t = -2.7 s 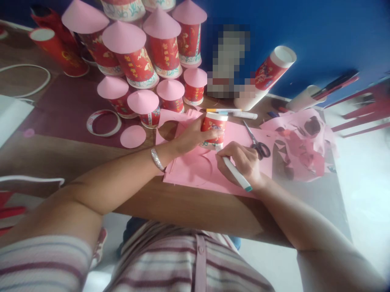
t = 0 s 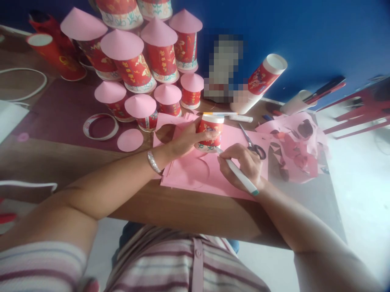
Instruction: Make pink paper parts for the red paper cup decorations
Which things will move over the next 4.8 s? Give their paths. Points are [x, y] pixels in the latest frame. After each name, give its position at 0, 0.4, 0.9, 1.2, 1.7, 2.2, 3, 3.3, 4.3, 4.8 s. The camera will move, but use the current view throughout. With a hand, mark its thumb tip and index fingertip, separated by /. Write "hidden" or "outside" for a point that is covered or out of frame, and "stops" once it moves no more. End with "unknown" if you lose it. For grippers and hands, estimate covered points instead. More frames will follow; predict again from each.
right hand: [222, 154]/[219, 161] [222, 155]/[218, 160] [217, 161]/[215, 167] [216, 161]/[214, 168] [220, 154]/[218, 162] stops

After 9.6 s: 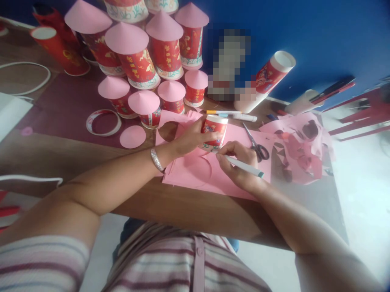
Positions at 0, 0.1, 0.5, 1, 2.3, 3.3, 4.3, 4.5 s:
white marker with green end: [241, 164] [242, 162] [245, 170] [242, 171] [241, 171] [240, 169] [240, 170] [242, 172]
right hand: [217, 154]/[220, 158] [217, 152]/[222, 157] [223, 154]/[225, 159] [225, 151]/[224, 158] [225, 153]/[223, 160] [226, 150]/[224, 158] [226, 151]/[225, 159] [225, 153]/[224, 161]

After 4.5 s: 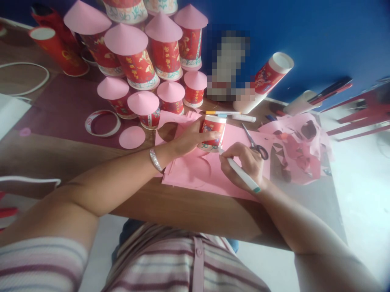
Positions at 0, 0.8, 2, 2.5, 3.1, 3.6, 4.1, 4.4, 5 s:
white marker with green end: [241, 173] [238, 171] [236, 179] [233, 179] [240, 173] [239, 173] stops
right hand: [224, 154]/[223, 162] [223, 151]/[221, 160] [218, 161]/[216, 168] [215, 164]/[213, 170] [221, 156]/[222, 161] [222, 155]/[221, 161] stops

